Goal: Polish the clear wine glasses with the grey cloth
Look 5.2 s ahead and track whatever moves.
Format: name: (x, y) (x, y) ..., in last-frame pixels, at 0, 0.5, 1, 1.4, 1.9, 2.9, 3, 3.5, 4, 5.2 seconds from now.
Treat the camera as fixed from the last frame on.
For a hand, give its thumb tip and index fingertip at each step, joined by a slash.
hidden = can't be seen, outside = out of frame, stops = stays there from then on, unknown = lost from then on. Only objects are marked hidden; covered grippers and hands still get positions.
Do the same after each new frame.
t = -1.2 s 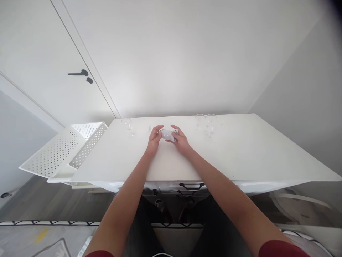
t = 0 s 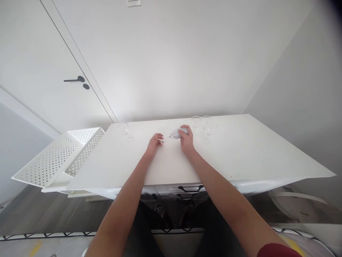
grey cloth: (178, 133) (180, 129) (172, 131) (171, 133) (169, 134) (180, 133) (178, 136) (177, 135) (177, 133) (162, 145)
clear wine glass: (172, 135) (171, 135) (168, 132) (169, 134) (170, 137) (176, 138) (176, 138) (166, 133) (174, 139) (159, 137)
left hand: (158, 135)/(162, 137) (166, 141)/(165, 136) (167, 141)/(168, 142) (166, 141)/(166, 147) (168, 146)/(166, 150) (169, 147)/(169, 149) (170, 147)/(170, 150) (165, 137)/(165, 144) (170, 146)/(167, 150) (155, 132)/(158, 130)
right hand: (180, 130)/(182, 129) (189, 126)/(186, 125) (180, 127)/(173, 129) (176, 129)/(169, 128) (167, 139)/(164, 134) (176, 130)/(173, 132) (180, 126)/(173, 132) unknown

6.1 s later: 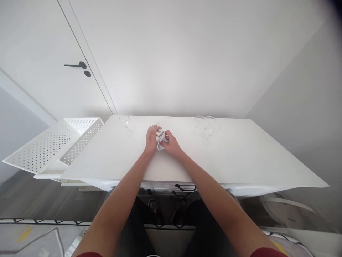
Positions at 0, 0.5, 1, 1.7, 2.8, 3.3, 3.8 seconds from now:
grey cloth: (161, 139) (165, 137) (168, 135) (172, 134) (179, 130) (166, 140) (162, 144)
left hand: (155, 127)/(159, 127) (155, 128)/(159, 126) (159, 131)/(157, 123) (161, 134)/(160, 125) (160, 132)/(158, 124) (155, 129)/(161, 125) (155, 129)/(155, 122)
right hand: (161, 141)/(164, 138) (169, 136)/(169, 134) (169, 132)/(168, 132) (173, 132)/(174, 134) (178, 128)/(176, 129) (167, 133)/(165, 137) (165, 148)/(160, 143)

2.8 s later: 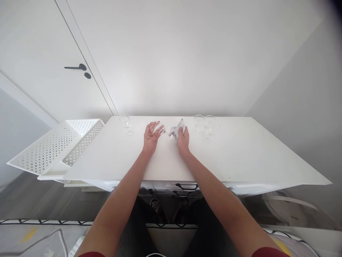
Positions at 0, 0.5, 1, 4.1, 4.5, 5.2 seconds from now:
grey cloth: (178, 130) (166, 140) (161, 144) (146, 132) (175, 142) (167, 131)
clear wine glass: (159, 130) (159, 132) (155, 132) (202, 131) stops
clear wine glass: (126, 125) (126, 125) (126, 125) (150, 125) (178, 126) (152, 126)
right hand: (177, 128)/(175, 129) (166, 133)/(165, 137) (164, 148)/(160, 143) (148, 133)/(149, 132) (178, 135)/(176, 139) (169, 132)/(172, 132)

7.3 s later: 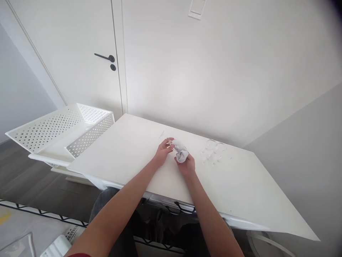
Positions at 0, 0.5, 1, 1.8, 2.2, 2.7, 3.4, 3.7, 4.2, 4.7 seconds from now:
grey cloth: (181, 152) (185, 147) (191, 147) (186, 152) (185, 156) (195, 147) (180, 140) (185, 143) (179, 144) (180, 146)
clear wine glass: (170, 142) (176, 149) (186, 152) (184, 155) (184, 154) (187, 148) (179, 146) (183, 146) (176, 142) (177, 141)
left hand: (173, 144)/(173, 140) (179, 151)/(179, 145) (179, 153)/(181, 159) (180, 153)/(177, 160) (182, 158)/(178, 163) (180, 154)/(177, 161) (179, 154)/(176, 159) (181, 154)/(177, 160) (177, 149)/(175, 153) (175, 150)/(172, 153)
right hand: (182, 151)/(179, 149) (187, 147)/(184, 143) (199, 149)/(194, 145) (187, 150)/(191, 141) (182, 146)/(185, 152) (193, 139)/(183, 142) (179, 139)/(182, 140) (181, 135)/(179, 138) (179, 145)/(177, 139) (179, 144)/(176, 144)

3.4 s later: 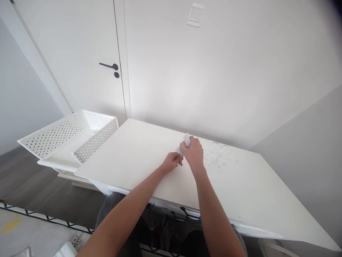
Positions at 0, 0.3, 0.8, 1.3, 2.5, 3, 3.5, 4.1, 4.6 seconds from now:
grey cloth: (184, 143) (189, 147) (183, 148) (185, 150) (178, 158) (178, 155) (171, 157) (175, 155) (180, 160)
clear wine glass: (184, 150) (188, 150) (180, 146) (182, 145) (172, 149) (166, 146) (170, 148) (170, 146) (174, 150)
left hand: (183, 157)/(181, 163) (185, 158)/(182, 164) (182, 153)/(180, 157) (179, 154)/(176, 157) unknown
right hand: (183, 142)/(186, 144) (186, 138)/(183, 142) (183, 149)/(182, 142) (184, 148)/(180, 148) (173, 156)/(170, 161) (184, 153)/(181, 151) (165, 160)/(167, 160) (172, 158)/(173, 152) (186, 148)/(178, 153)

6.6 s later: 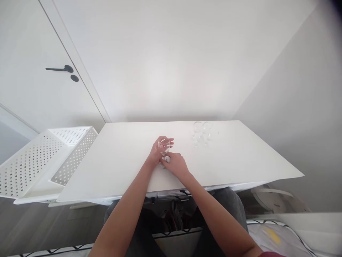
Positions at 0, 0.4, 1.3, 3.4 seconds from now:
grey cloth: (166, 159) (187, 165) (211, 153) (173, 162)
clear wine glass: (164, 146) (188, 155) (217, 144) (191, 142)
left hand: (163, 145)/(168, 141) (166, 142)/(175, 139) (201, 153)/(201, 148) unknown
right hand: (163, 160)/(164, 161) (187, 162)/(187, 164) (211, 151)/(211, 151) (170, 161)/(173, 163)

